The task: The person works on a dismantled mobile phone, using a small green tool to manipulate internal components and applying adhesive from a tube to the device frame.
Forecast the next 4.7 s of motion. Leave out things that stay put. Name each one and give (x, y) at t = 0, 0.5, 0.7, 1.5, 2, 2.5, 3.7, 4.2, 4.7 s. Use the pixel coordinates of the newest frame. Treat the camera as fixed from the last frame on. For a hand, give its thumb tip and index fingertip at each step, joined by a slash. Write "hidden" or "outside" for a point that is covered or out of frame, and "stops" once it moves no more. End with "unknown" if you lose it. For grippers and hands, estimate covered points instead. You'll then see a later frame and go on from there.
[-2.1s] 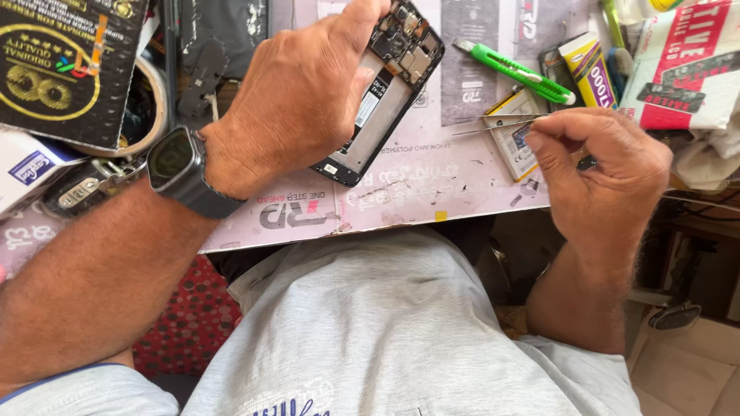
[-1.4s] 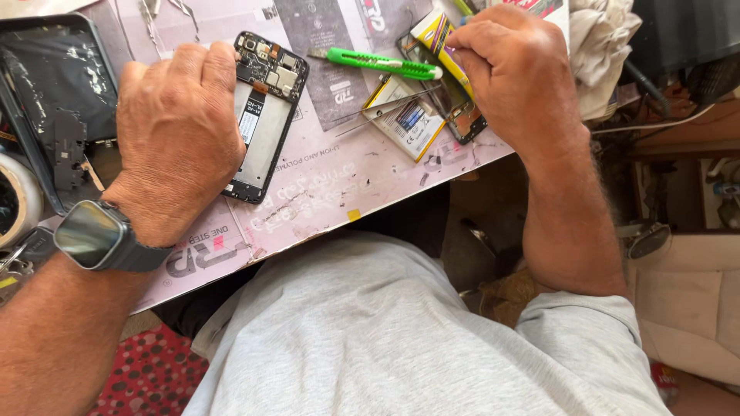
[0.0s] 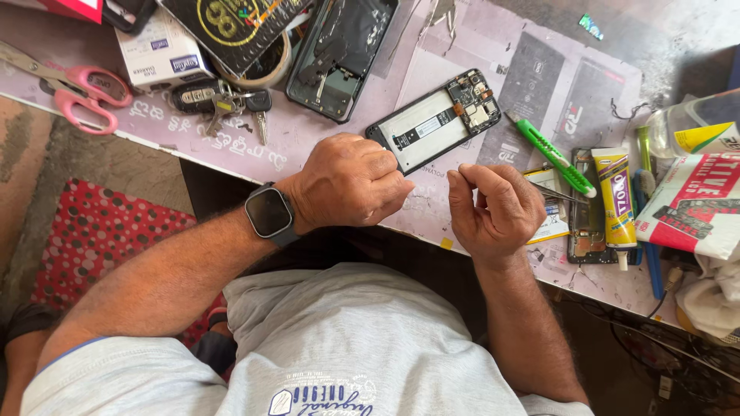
small lime-green screwdriver: (644, 150) (644, 150) (644, 150) (644, 150) (644, 150) (644, 150) hidden hidden (599, 158)
bright green utility knife: (553, 156) (553, 156) (553, 156) (553, 156) (553, 156) (553, 156) (552, 172) (560, 201) (585, 181)
left hand: (406, 181)/(385, 187) (310, 96)/(330, 78) (310, 88)/(332, 77) (318, 105)/(331, 95) (325, 93)/(338, 93) (428, 138)/(430, 130) (517, 156)/(532, 148) (566, 161)/(556, 163) (498, 115)/(500, 117)
right hand: (451, 167)/(467, 171) (457, 165)/(470, 170) (462, 164)/(478, 168) (504, 140)/(511, 148) (544, 150)/(549, 150) (705, 187)/(715, 186) (636, 147)/(636, 149) unknown

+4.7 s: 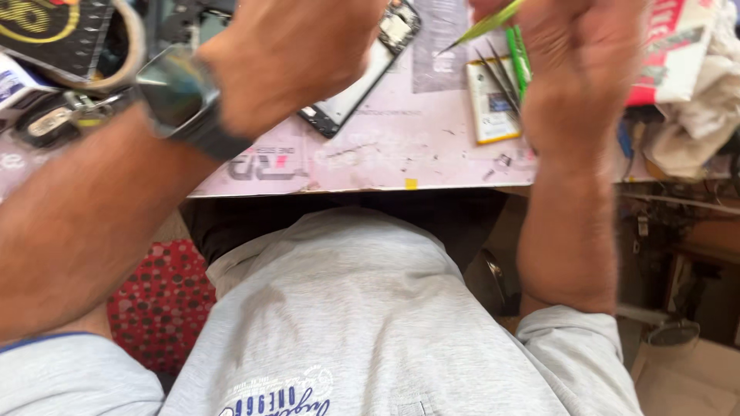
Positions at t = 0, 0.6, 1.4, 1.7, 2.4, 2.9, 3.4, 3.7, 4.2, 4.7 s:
dismantled phone with exposed circuit board: (361, 64) (324, 66) (328, 62) stops
small lime-green screwdriver: (490, 23) (372, 59) (375, 95) (375, 96) (367, 101) (350, 99) (323, 107) (306, 113) (318, 105) (325, 108)
left hand: (362, 13)/(367, 14) (291, 136)/(267, 93) (285, 130)/(274, 106) stops
right hand: outside (352, 71)/(402, 11) (356, 101)/(397, 54) (356, 102)/(394, 52) (351, 104)/(378, 49) (327, 103)/(334, 55) (315, 112)/(303, 90) (304, 105)/(301, 96) (303, 111)/(300, 85) (321, 97)/(310, 79)

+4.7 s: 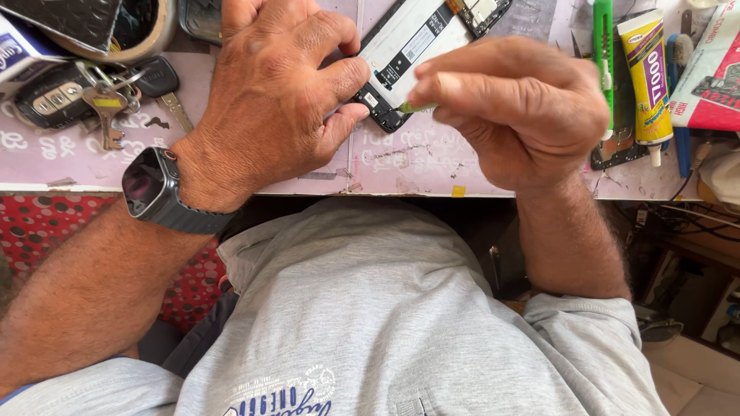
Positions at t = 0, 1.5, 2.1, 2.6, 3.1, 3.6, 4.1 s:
dismantled phone with exposed circuit board: (424, 45) (422, 38) (421, 39) (419, 34) (424, 7) outside (419, 18)
small lime-green screwdriver: (419, 106) (426, 91) (431, 91) (416, 101) (427, 90) (439, 79) (452, 68)
left hand: (357, 115)/(353, 88) (356, 110)/(352, 82) (352, 111)/(351, 80) (364, 118)/(353, 89) (356, 109)/(357, 47) (377, 109)/(383, 45) (358, 81)/(379, 50)
right hand: (433, 101)/(431, 80) (418, 110)/(440, 75) (412, 112)/(435, 68) (407, 120)/(428, 71) (429, 70)/(456, 27) (430, 98)/(455, 45) (435, 107)/(455, 62)

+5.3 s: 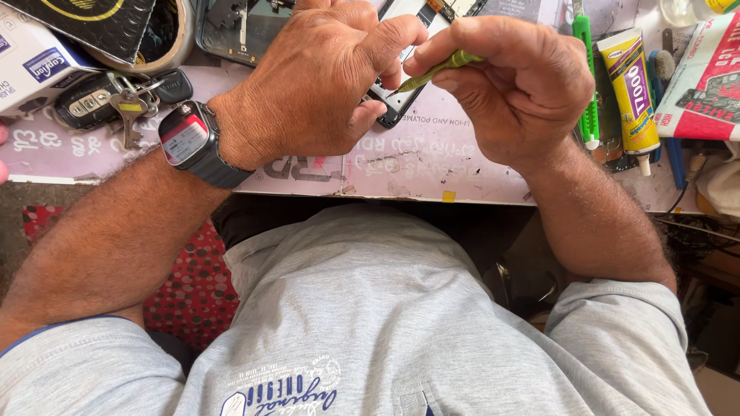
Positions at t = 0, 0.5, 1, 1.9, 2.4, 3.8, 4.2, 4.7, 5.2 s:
dismantled phone with exposed circuit board: (414, 49) (423, 51) (425, 49) (400, 45) stops
small lime-green screwdriver: (439, 69) hidden hidden (414, 68) (409, 63) (369, 91) (373, 89) (368, 89) (363, 89)
left hand: (382, 102)/(409, 54) (392, 87)/(411, 70) (401, 76)/(422, 52) (336, 100)/(353, 71) (338, 101)/(351, 67) (337, 96)/(356, 71) (338, 94)/(356, 70) (339, 92)/(356, 67) (342, 91)/(357, 63)

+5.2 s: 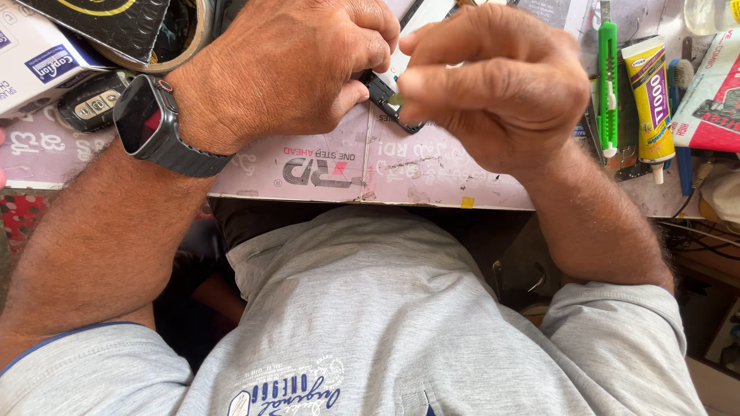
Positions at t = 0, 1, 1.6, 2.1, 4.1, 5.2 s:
small lime-green screwdriver: (399, 99) (406, 93) (415, 97) (421, 88) hidden (453, 88)
left hand: (365, 92)/(382, 63) (365, 96)/(381, 68) (370, 102)/(382, 71) (382, 104)/(384, 81) (403, 56)/(423, 40) (374, 110)/(384, 91)
right hand: (406, 105)/(416, 84) (409, 100)/(413, 67) (418, 101)/(425, 69) (422, 98)/(430, 72) unknown

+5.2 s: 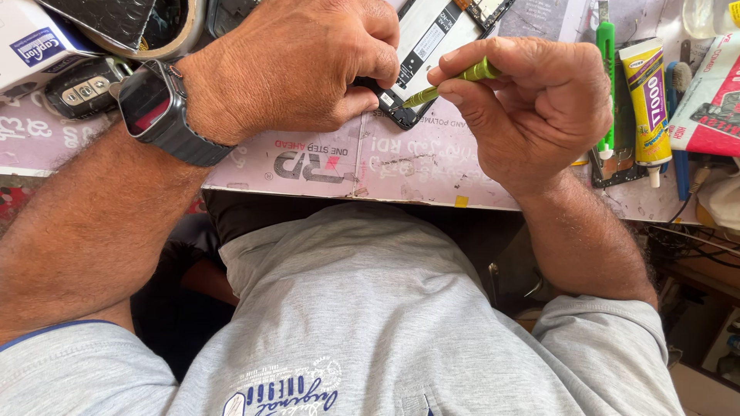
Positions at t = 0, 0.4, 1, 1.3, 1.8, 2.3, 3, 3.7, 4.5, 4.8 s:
small lime-green screwdriver: (457, 79) (456, 77) (412, 105) (420, 101) (428, 99) (428, 101) (428, 100) (430, 101) (436, 92) (431, 97)
right hand: (453, 86)/(503, 49) (451, 84)/(493, 46) (423, 108)/(433, 92) (424, 122)/(442, 94) (424, 125)/(446, 85) (427, 110)/(440, 83) (429, 110)/(443, 77) (433, 102)/(446, 71) (425, 106)/(439, 68) (421, 112)/(437, 75)

